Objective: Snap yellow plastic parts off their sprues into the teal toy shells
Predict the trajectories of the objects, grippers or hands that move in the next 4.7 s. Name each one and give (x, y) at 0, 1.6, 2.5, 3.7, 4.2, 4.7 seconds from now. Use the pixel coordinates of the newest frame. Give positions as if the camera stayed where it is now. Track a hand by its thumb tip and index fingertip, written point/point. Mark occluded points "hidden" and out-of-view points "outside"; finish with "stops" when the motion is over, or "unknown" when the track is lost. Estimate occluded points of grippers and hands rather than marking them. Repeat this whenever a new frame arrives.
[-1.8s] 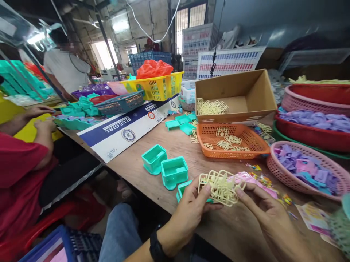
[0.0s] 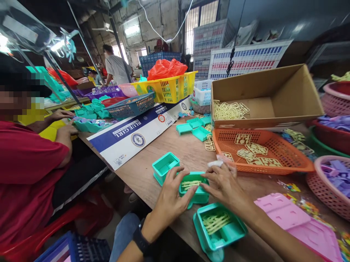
bunch of yellow plastic sprues: hidden (238, 138) (312, 249) outside outside (248, 224)
left hand: (191, 184)/(190, 173) (199, 135)/(198, 134) (313, 252)/(291, 234) outside/(291, 246) outside/(279, 235) (242, 220)/(246, 204)
right hand: (200, 183)/(198, 180) (234, 138)/(240, 139) (294, 250)/(295, 233) unknown

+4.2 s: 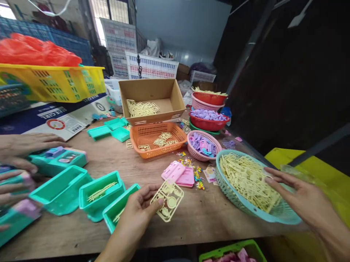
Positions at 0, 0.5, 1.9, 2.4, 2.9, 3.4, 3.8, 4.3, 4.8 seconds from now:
bunch of yellow plastic sprues: (167, 199) (134, 194) (84, 174) (77, 178) (78, 179) (85, 177) (73, 182) stops
left hand: (167, 196)/(164, 188) (129, 195)/(135, 180) (66, 183)/(78, 172) (62, 182)/(74, 176) (78, 184)/(74, 168) (72, 180)/(80, 181) (75, 190)/(78, 189) (101, 223)/(104, 209) (106, 220)/(104, 211)
right hand: (263, 175)/(260, 168) (154, 183)/(153, 176) (97, 168)/(97, 171) (90, 166)/(87, 170) (95, 168)/(92, 173) (97, 169)/(98, 174) (115, 181)/(114, 181) (180, 194)/(176, 189) (174, 170)/(166, 169)

